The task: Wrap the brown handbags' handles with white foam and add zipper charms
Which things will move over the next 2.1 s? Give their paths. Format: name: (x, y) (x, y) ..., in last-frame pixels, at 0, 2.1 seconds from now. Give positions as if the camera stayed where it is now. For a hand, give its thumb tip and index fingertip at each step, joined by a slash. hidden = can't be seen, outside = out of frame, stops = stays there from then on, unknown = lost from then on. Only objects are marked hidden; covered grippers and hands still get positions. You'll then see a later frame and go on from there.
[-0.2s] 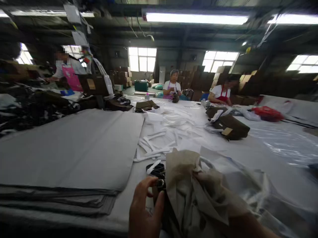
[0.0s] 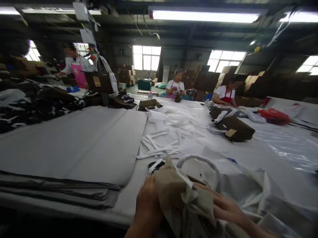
brown handbag with foam-wrapped handles: (181, 212) (179, 196)
crumpled grey stuffing paper: (194, 202) (249, 200)
left hand: (166, 191)/(167, 180) (193, 165)/(194, 168)

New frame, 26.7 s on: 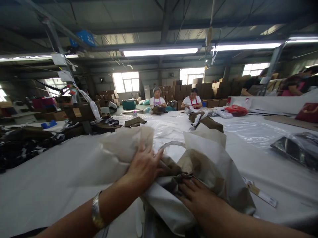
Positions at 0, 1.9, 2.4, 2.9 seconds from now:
crumpled grey stuffing paper: (179, 178) hidden (192, 188) (178, 177)
coiled dark shoulder strap: hidden (172, 177) (178, 182) hidden
left hand: (164, 168)/(164, 148) (162, 195)/(173, 174) (162, 187)/(170, 183) (163, 182)/(172, 183)

